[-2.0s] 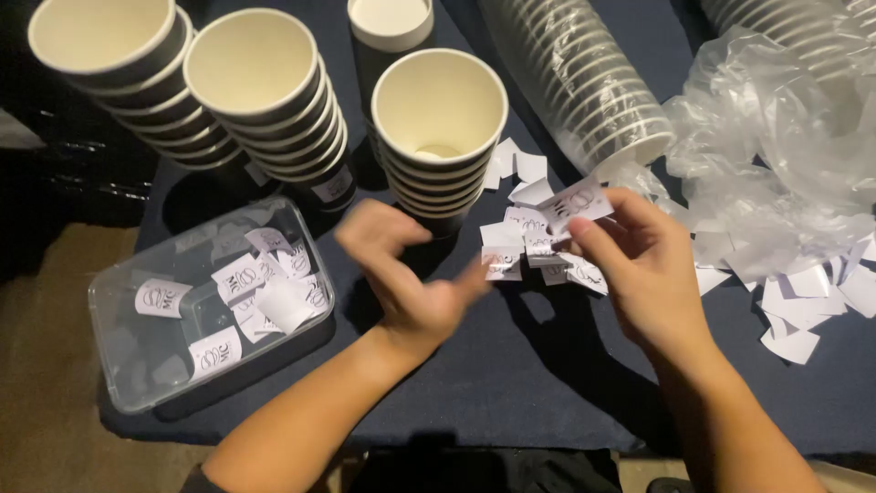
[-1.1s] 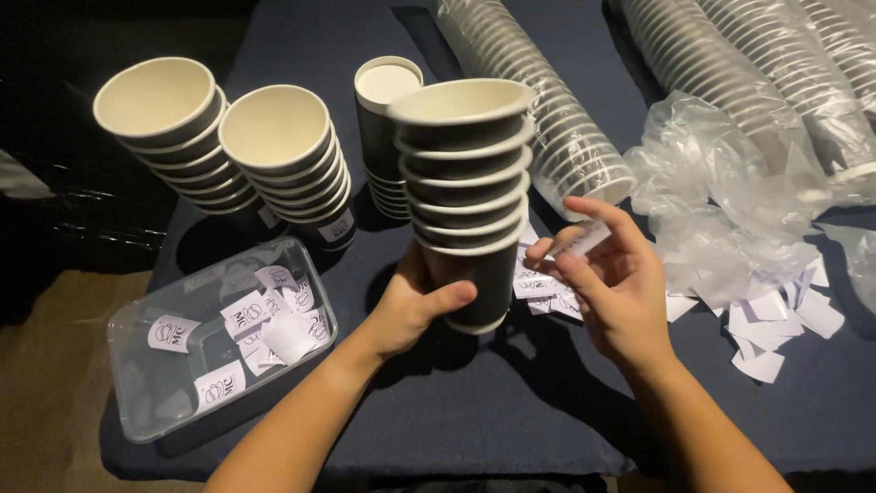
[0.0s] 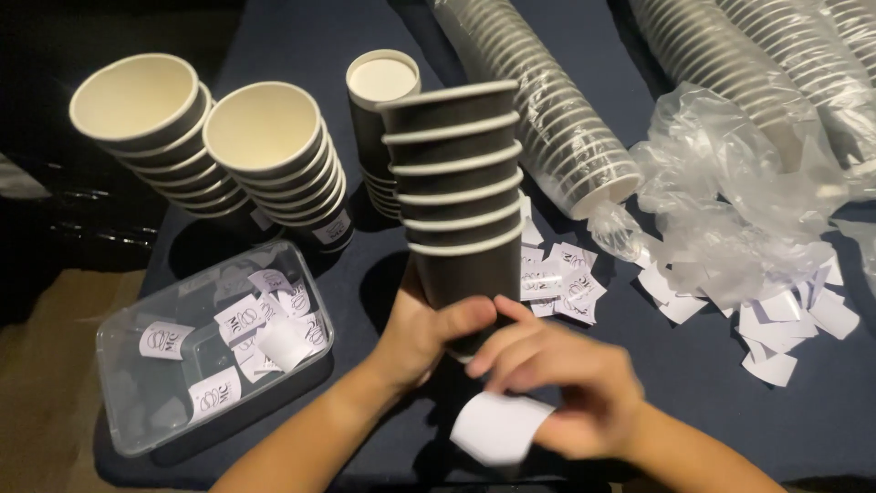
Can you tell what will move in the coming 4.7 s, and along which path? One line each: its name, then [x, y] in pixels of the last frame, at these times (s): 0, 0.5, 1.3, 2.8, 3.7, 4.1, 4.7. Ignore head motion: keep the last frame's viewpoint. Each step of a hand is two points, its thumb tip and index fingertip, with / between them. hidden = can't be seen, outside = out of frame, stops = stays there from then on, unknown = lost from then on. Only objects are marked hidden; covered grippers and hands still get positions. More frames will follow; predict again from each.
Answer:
stack of black paper cups: [458, 212] [470, 242] [475, 201] [498, 216] [477, 186] [564, 232] [700, 178]
white MC logo sticker: [500, 427] [564, 252] [557, 281] [529, 292] [500, 281] [519, 329] hidden
black paper cup: [468, 288] [468, 337] [482, 271] [515, 294] [489, 277] [500, 303] [510, 280]
left hand: [489, 306]/[474, 241] [421, 308]/[473, 264] [470, 266]/[475, 221] [498, 277]/[512, 232] [518, 303]/[482, 233] [516, 356]/[503, 241] [494, 341]/[501, 235]
right hand: [519, 422]/[513, 387] [546, 262]/[608, 227] [571, 283]/[564, 291] [567, 252]/[557, 213] [535, 263]/[532, 207] [520, 300]/[564, 212] [744, 233]/[671, 133]

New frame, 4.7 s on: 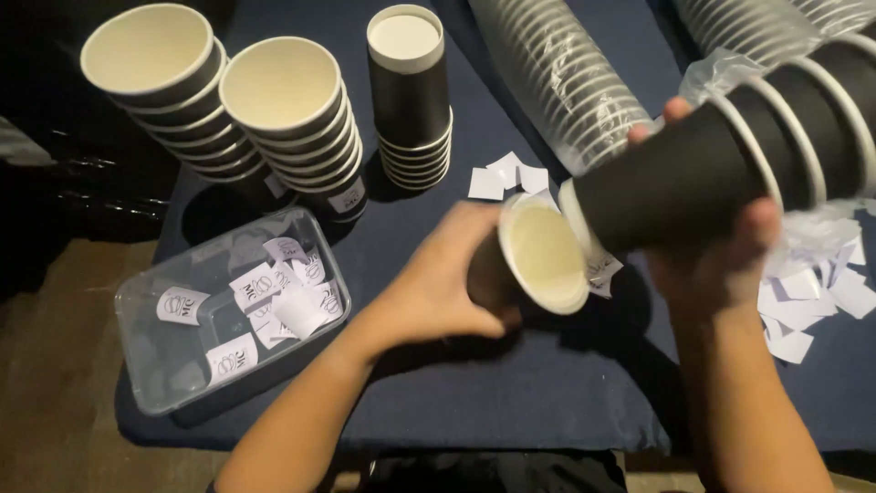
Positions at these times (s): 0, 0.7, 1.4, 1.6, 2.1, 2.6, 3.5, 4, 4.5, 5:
stack of black paper cups: [725, 157] [535, 289] [501, 212] [445, 176] stops
white MC logo sticker: hidden hidden hidden [529, 268] [520, 250] [512, 241] [505, 246] [506, 249] [506, 245] [504, 241]
black paper cup: [527, 260] [452, 216] [512, 188] [450, 153] stops
left hand: [508, 320]/[517, 215] [477, 324]/[358, 196] [513, 288]/[451, 168] [484, 240]/[390, 160] [518, 269]/[503, 243] [499, 253]/[500, 242] [504, 279]/[517, 267] [506, 284]/[520, 275] [506, 277]/[517, 267] [503, 270]/[516, 263]
right hand: [770, 213]/[694, 113] [503, 335]/[531, 219] [509, 289]/[520, 230] [504, 297]/[507, 262] [540, 245]/[535, 232] [529, 247]/[535, 229] [522, 281]/[522, 272] [524, 286]/[527, 277] [523, 280]/[525, 273] [522, 274]/[519, 266]

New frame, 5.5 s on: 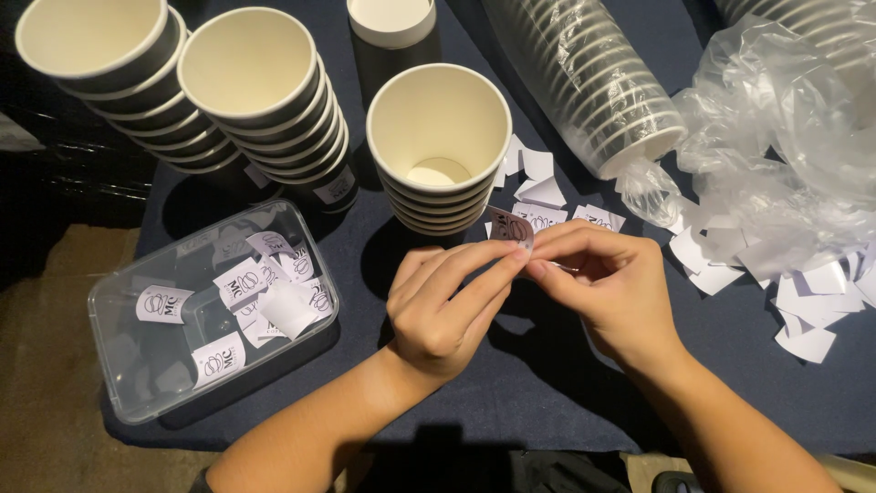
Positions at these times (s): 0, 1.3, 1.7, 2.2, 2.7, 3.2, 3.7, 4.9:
stack of black paper cups: [438, 153] [438, 153] [438, 153] [438, 153] [452, 150] [475, 181] [488, 188] [486, 172]
white MC logo sticker: [511, 229] [537, 238] [538, 232] [540, 225] [599, 193] [575, 246] [608, 257] [524, 256]
black paper cup: [438, 129] [438, 129] [438, 129] [438, 129] [437, 77] [458, 69] [475, 73] [468, 60]
black paper cup: hidden hidden hidden hidden [475, 238] [489, 262] [497, 265] [499, 252]
left hand: [510, 264]/[524, 257] [527, 258]/[522, 267] [515, 252]/[528, 255] [507, 258]/[477, 255] [519, 242]/[447, 179] [521, 281]/[495, 192] [544, 284]/[496, 179] [467, 231]/[473, 177]
right hand: [528, 264]/[528, 258] [541, 239]/[540, 237] [585, 177]/[575, 161] [560, 220]/[563, 216] [608, 207]/[618, 192] [578, 253]/[576, 254] [612, 247]/[603, 245] [551, 259]/[614, 240]

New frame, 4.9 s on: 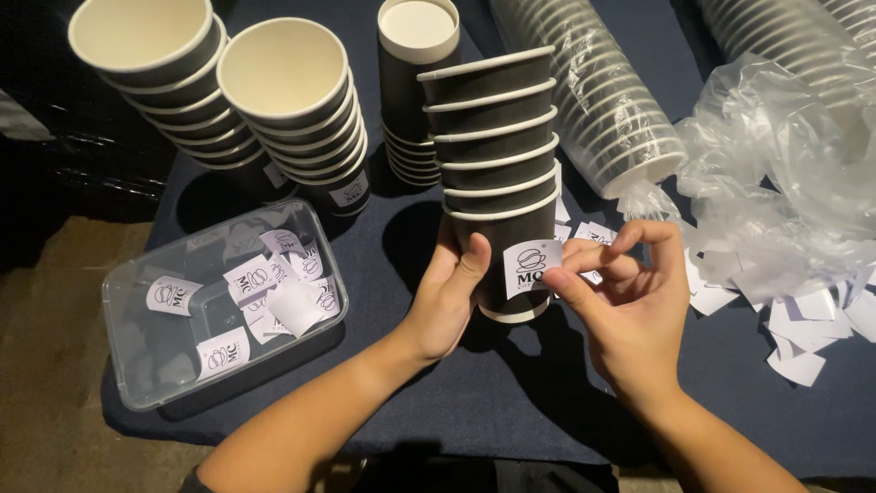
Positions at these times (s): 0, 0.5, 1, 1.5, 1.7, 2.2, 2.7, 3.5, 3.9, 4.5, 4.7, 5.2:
stack of black paper cups: [498, 185] [510, 192] [513, 204] [541, 181] [598, 222] [801, 175] [548, 247] [459, 165] stops
white MC logo sticker: hidden hidden hidden hidden hidden hidden hidden [558, 265] [558, 261] [547, 268] [544, 259] [525, 246]
black paper cup: [487, 79] [505, 95] [500, 109] [556, 117] [652, 176] hidden hidden hidden hidden hidden hidden hidden
black paper cup: [506, 263] [517, 276] [524, 284] [519, 285] [525, 295] [496, 228] [612, 205] [462, 141] stops
left hand: [477, 240]/[484, 190] [498, 254]/[489, 196] [496, 253]/[509, 218] [554, 297]/[506, 202] [557, 333]/[530, 218] [516, 265]/[446, 186] [613, 327]/[532, 131] [515, 304]/[508, 294] [534, 277]/[543, 270] [526, 277]/[523, 268] [523, 265]/[519, 257] [515, 292]/[536, 282]
right hand: [557, 272]/[618, 256] [536, 269]/[613, 245] [526, 267]/[582, 207] [534, 304]/[582, 191] [531, 296]/[580, 206] [701, 221]/[715, 156] [521, 316]/[542, 204] [565, 282]/[565, 282] [577, 276]/[575, 285] [537, 279]/[554, 254] [538, 260]/[569, 241] [541, 286]/[540, 275]

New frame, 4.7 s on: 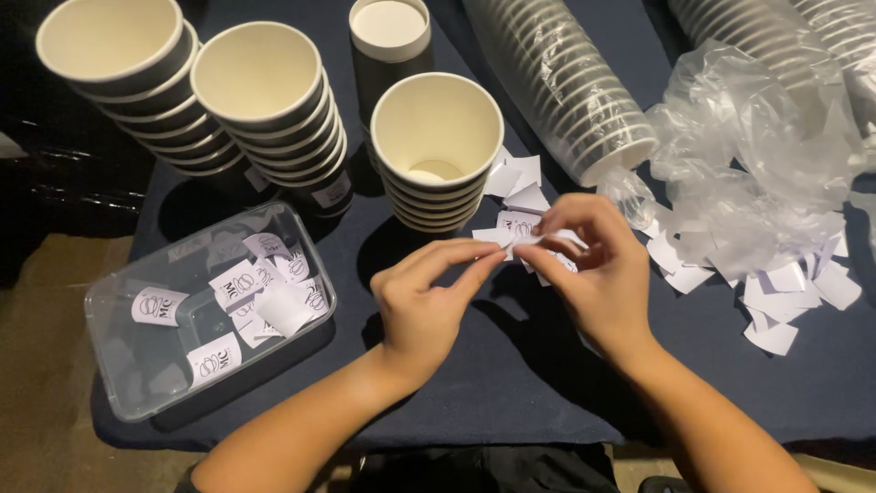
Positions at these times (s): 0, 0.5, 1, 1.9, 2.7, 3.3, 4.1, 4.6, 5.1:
stack of black paper cups: [435, 156] [435, 156] [435, 156] [435, 156] [435, 156] [435, 156] [435, 156] [435, 156] [464, 148]
white MC logo sticker: [523, 245] [503, 234] [505, 238] [501, 235] [498, 234] [498, 234] [581, 254] [585, 227] [589, 194]
black paper cup: [437, 131] [437, 131] [437, 131] [437, 131] [437, 131] [437, 131] [437, 131] [437, 131] [470, 106]
left hand: [502, 252]/[498, 245] [493, 277]/[513, 266] [498, 285]/[516, 273] [498, 278]/[516, 266] [496, 279]/[512, 268] [496, 279]/[512, 267] [512, 280]/[522, 274] [502, 268]/[521, 246] [491, 235]/[425, 175]
right hand: [518, 247]/[546, 227] [521, 272]/[521, 261] [519, 278]/[521, 268] [517, 272]/[516, 265] [519, 272]/[520, 266] [520, 275]/[520, 264] [583, 240]/[577, 239] [529, 267]/[531, 262] [590, 211]/[589, 215]

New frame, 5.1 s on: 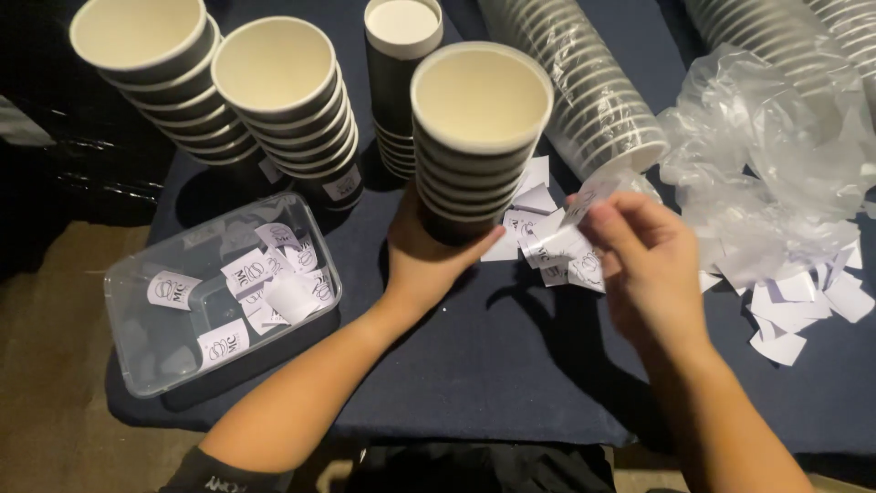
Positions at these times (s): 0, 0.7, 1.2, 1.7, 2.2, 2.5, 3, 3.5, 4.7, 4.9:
stack of black paper cups: [474, 144] [469, 142] [488, 162] [493, 165] [521, 185] [497, 180] [537, 159] [609, 198] [543, 192] [510, 151]
white MC logo sticker: [597, 192] [533, 288] [521, 251] [521, 244] [542, 276] [499, 272] [515, 266] [562, 290] hidden hidden
black paper cup: [480, 101] [476, 34] [482, 55] [487, 61] [515, 85] [490, 77] [562, 67] [676, 118] hidden hidden
black paper cup: [458, 230] [465, 241] [496, 231] [500, 239] [528, 272] [502, 268] [509, 256] [546, 275] [568, 94] [528, 70]
left hand: [497, 231]/[434, 170] [496, 253]/[462, 171] [471, 220]/[470, 170] [477, 227]/[469, 170] [499, 262]/[499, 199] [507, 271]/[497, 203] [535, 288]/[467, 165] [539, 283]/[537, 204] [542, 306]/[504, 188] [524, 259]/[465, 183]
right hand: [597, 209]/[596, 213] [550, 268]/[547, 272] [541, 248]/[537, 252] [540, 242]/[539, 243] [554, 246]/[593, 231] [534, 253]/[563, 237] [541, 262]/[571, 158] [610, 220]/[572, 173] [574, 250]/[559, 164] [533, 228]/[540, 156]

